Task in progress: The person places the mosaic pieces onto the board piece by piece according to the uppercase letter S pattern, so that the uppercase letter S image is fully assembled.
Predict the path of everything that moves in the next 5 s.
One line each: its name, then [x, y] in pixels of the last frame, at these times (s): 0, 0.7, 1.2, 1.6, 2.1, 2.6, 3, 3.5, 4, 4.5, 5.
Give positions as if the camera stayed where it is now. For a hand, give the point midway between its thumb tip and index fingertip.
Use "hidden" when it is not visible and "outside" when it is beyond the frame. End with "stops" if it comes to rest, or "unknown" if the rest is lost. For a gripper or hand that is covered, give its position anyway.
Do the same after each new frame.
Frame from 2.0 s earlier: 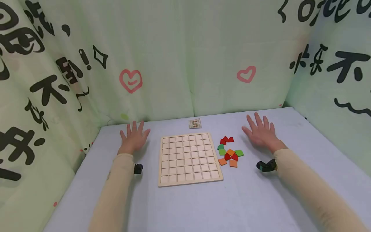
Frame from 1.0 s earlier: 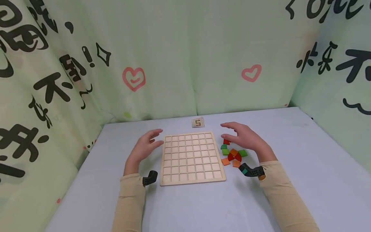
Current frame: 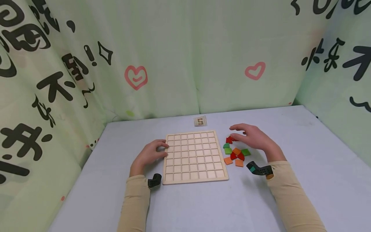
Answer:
right hand: [234, 132] [239, 134] [239, 138] [241, 139] [239, 141] [238, 139] [234, 136] [235, 140] [241, 142] [239, 141] [235, 139]

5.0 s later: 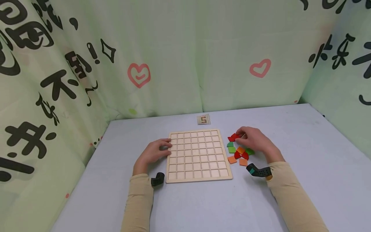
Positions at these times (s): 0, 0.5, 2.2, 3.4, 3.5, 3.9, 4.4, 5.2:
red quarter-circle tile: [237, 137] [212, 137] [200, 138] stops
right hand: [239, 138] [215, 138] [204, 138] [204, 139] [204, 139] [206, 137] [234, 131] [242, 149]

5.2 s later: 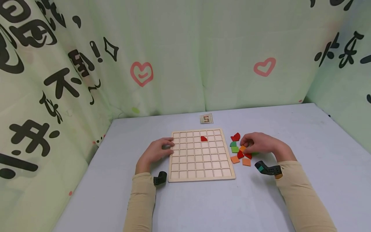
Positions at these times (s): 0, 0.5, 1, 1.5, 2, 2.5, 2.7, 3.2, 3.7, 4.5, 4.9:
orange square tile: [243, 149] [241, 144] [242, 144] [243, 144] [242, 144] [240, 141] [235, 141] [215, 137] [203, 140] [196, 138] [196, 139]
right hand: [245, 148] [245, 144] [245, 144] [245, 144] [245, 144] [244, 142] [238, 141] [220, 138] [206, 139] [201, 138] [201, 138]

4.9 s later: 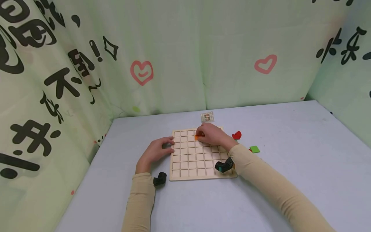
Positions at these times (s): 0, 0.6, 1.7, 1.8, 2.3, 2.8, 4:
right hand: [202, 137] [211, 131] [242, 132] [242, 133] [242, 134] stops

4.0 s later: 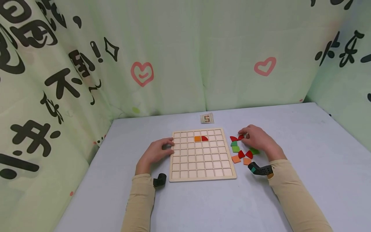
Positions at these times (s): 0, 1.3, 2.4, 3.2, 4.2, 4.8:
red quarter-circle tile: [241, 137] [240, 137] [197, 137] [190, 139] stops
right hand: [244, 138] [244, 137] [203, 138] [195, 139] [227, 133] [247, 144]

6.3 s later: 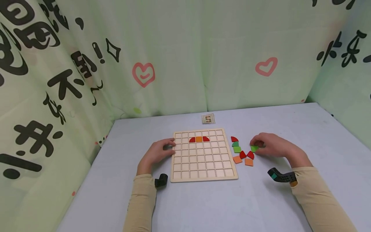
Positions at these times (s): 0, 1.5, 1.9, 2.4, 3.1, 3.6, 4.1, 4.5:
light green square tile: [254, 148] [252, 142] [249, 141] [225, 143] [194, 145] stops
right hand: [255, 149] [253, 142] [250, 142] [228, 143] [197, 146] [196, 145] [196, 144] [206, 145]

